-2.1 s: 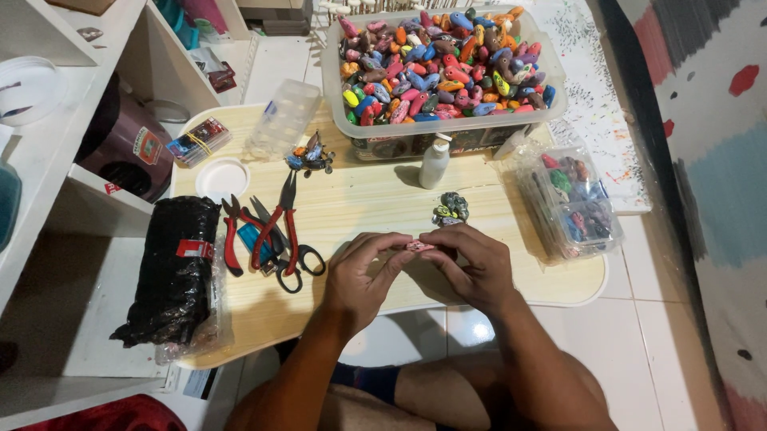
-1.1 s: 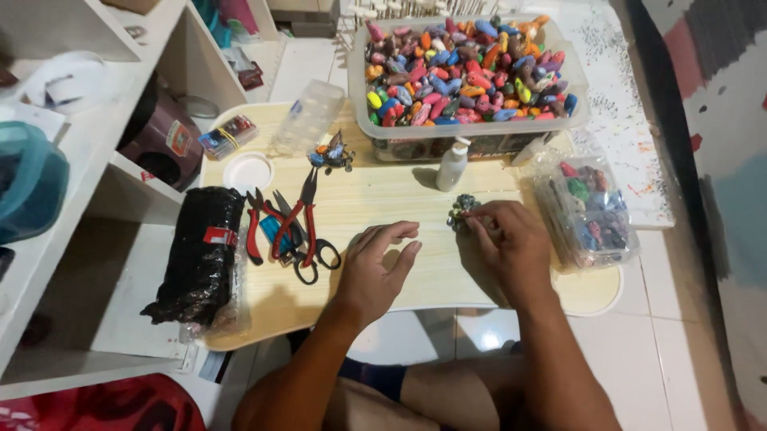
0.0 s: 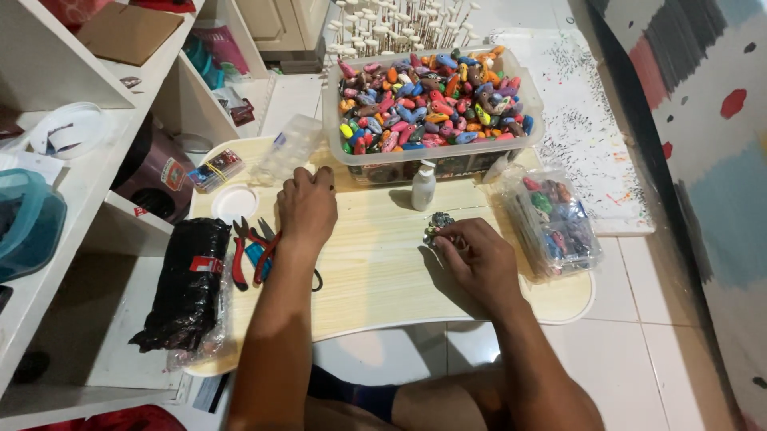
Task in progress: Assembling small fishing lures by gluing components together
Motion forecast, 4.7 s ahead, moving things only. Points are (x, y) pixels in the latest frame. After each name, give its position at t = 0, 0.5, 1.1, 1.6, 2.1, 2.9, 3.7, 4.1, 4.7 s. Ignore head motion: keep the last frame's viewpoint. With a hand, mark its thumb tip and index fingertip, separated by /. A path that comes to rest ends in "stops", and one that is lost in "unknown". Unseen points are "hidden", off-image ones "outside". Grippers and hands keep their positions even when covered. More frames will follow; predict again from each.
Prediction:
white pump bottle: (423, 187) (423, 187) (423, 187) (423, 187) (423, 187) (447, 197) (434, 196) (440, 200) (437, 203)
bunch of small colorful lures: hidden hidden (329, 188) (345, 200) (382, 222) hidden hidden hidden hidden
left hand: (332, 193)/(326, 178) (331, 194)/(325, 185) (325, 202)/(333, 178) (352, 214)/(356, 192) (405, 228)/(396, 199) (439, 209)/(440, 174) (449, 210)/(432, 182) (449, 217)/(443, 184) (445, 218)/(451, 181)
right hand: (435, 241)/(439, 234) (436, 239)/(438, 233) (437, 240)/(437, 233) (435, 242)/(436, 235) (438, 241)/(439, 231) (451, 231)/(472, 186) (462, 234)/(473, 192) (467, 233)/(480, 192) (456, 241)/(469, 192)

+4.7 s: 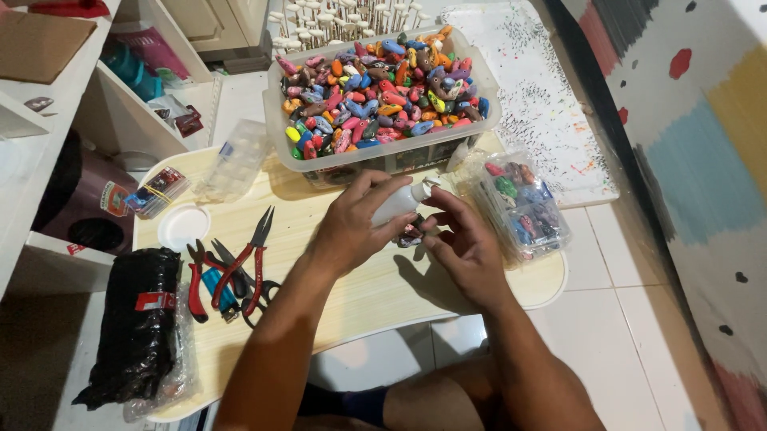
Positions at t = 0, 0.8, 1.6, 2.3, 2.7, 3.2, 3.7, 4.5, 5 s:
white pump bottle: (399, 204) (402, 202) (375, 184) (371, 184) stops
left hand: (409, 219)/(410, 179) (407, 219)/(411, 183) (390, 197)/(362, 164) (381, 205)/(353, 184) (334, 232)/(323, 214) (322, 250)/(318, 239) (337, 243)/(340, 226) (343, 247)/(333, 227) (356, 232)/(350, 207)
right hand: (423, 242)/(431, 189) (418, 236)/(430, 183) (436, 236)/(436, 210) (424, 233)/(428, 214) (423, 234)/(427, 215) (423, 239)/(426, 217) (417, 241)/(420, 217) stops

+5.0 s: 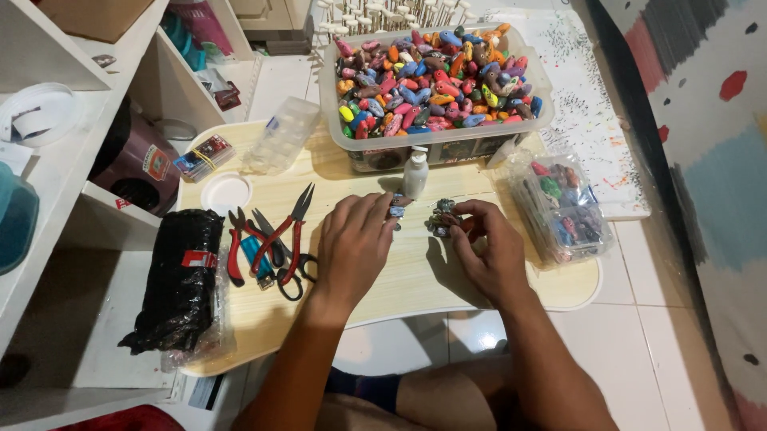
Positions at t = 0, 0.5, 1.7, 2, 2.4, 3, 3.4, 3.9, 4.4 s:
bunch of small colorful lures: (395, 208) (379, 221) (361, 219) stops
light blue fishing lure: (397, 212) (371, 202) (381, 237) (410, 249) (412, 249) (415, 249) (417, 252) stops
left hand: (396, 216)/(393, 190) (371, 223)/(378, 208) (388, 243)/(375, 224) (413, 257)/(408, 238) (410, 254)/(401, 228) (410, 254)/(404, 228) (409, 254)/(403, 227) (412, 256)/(404, 225) (415, 257)/(406, 226)
right hand: (452, 229)/(458, 208) (449, 229)/(456, 206) (448, 236)/(457, 204) (417, 261)/(413, 240) (416, 261)/(416, 245) (420, 261)/(421, 257) (421, 263)/(427, 252) (416, 264)/(412, 251) (418, 266)/(426, 253)

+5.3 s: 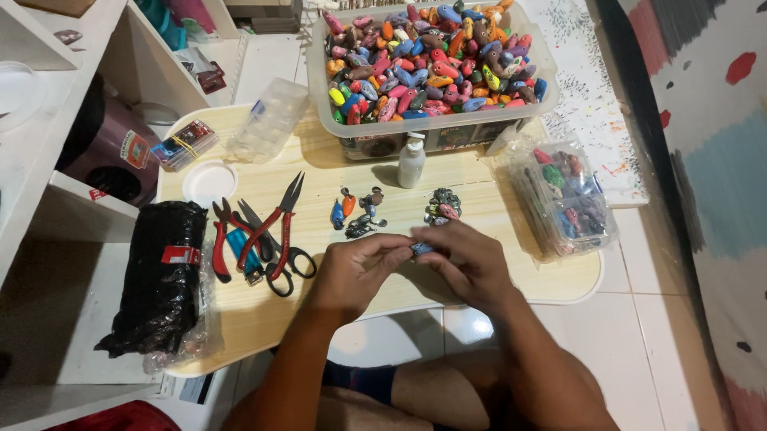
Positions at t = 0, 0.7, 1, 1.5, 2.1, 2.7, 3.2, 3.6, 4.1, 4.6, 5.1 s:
light blue fishing lure: (422, 249) (412, 252) (418, 248) (419, 239) (405, 238) (408, 244) (410, 246) (409, 242) (410, 254) stops
left hand: (404, 253)/(413, 244) (398, 254)/(409, 250) (397, 251)/(407, 248) (409, 257)/(410, 229) (395, 247)/(394, 232) (399, 249)/(398, 236) stops
right hand: (419, 255)/(416, 236) (412, 269)/(409, 265) (422, 250)/(417, 238) (425, 240)/(423, 230) (425, 239)/(415, 228) (415, 250)/(409, 237) (412, 250)/(409, 239) (411, 250)/(409, 231) (409, 262)/(410, 248) (407, 267)/(413, 255) (408, 266)/(415, 257)

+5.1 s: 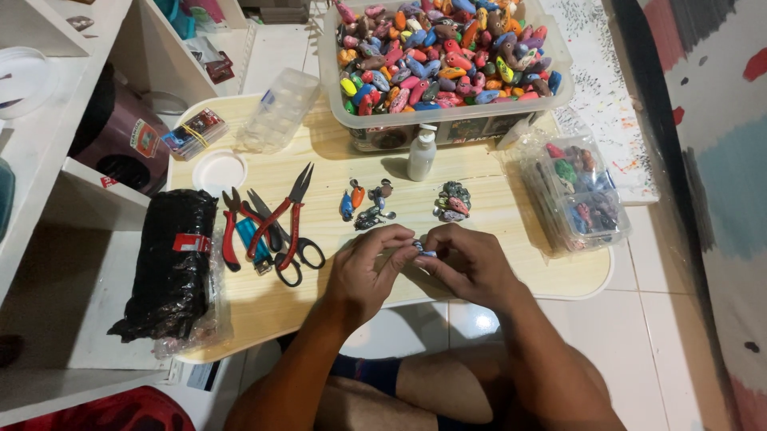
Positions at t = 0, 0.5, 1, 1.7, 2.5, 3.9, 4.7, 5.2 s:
light blue fishing lure: (425, 251) (425, 253) (424, 245) (422, 238) (478, 186) (465, 178) stops
blue-gray fishing lure: hidden hidden hidden hidden hidden (401, 235) (341, 240) (341, 240)
brown fishing lure: (386, 190) (386, 190) (386, 190) (386, 190) hidden hidden (417, 227) (418, 238)
left hand: (413, 247)/(411, 236) (414, 248)/(411, 236) (413, 248)/(412, 232) (413, 244)/(412, 232) (413, 235)/(389, 189) (413, 237)/(409, 216) (423, 243)/(419, 213) (417, 249)/(409, 221)
right hand: (421, 261)/(428, 252) (417, 263)/(424, 249) (420, 258)/(431, 244) (428, 245)/(425, 232) (482, 201)/(487, 185) (414, 247)/(410, 232) (431, 233)/(430, 227) (432, 244)/(424, 238)

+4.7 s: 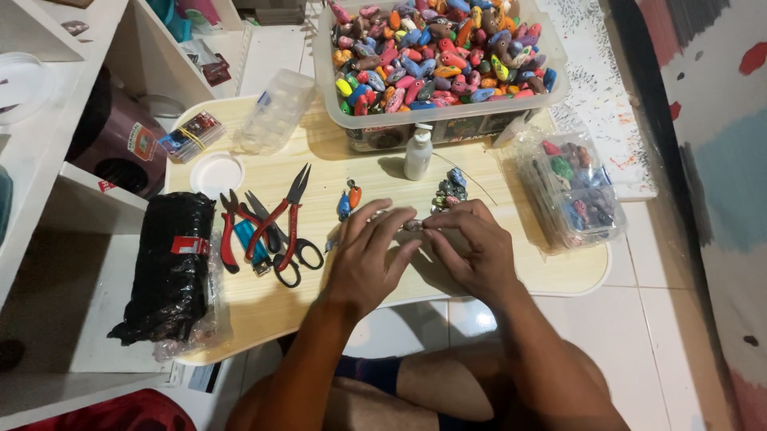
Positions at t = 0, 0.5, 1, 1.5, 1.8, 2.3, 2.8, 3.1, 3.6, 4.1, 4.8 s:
brown fishing lure: (412, 225) (414, 235) (416, 237) (414, 237) (413, 238) (412, 236) (412, 237) (411, 237) (420, 236) (424, 240) (416, 241)
left hand: (419, 241)/(414, 211) (412, 247)/(404, 219) (409, 244)/(403, 220) (408, 245)/(402, 221) (409, 247)/(402, 221) (410, 247)/(403, 220) (408, 246)/(401, 218) (409, 247)/(403, 219) (405, 242)/(415, 228) (409, 243)/(416, 236) (402, 246)/(409, 248)
right hand: (426, 231)/(425, 225) (428, 242)/(420, 236) (422, 248)/(431, 247) (423, 247)/(429, 248) (420, 244)/(422, 241) (420, 247)/(418, 240) (421, 249)/(423, 239) (419, 249)/(418, 240) (422, 245)/(427, 235) (423, 245)/(434, 230) (417, 250)/(425, 259)

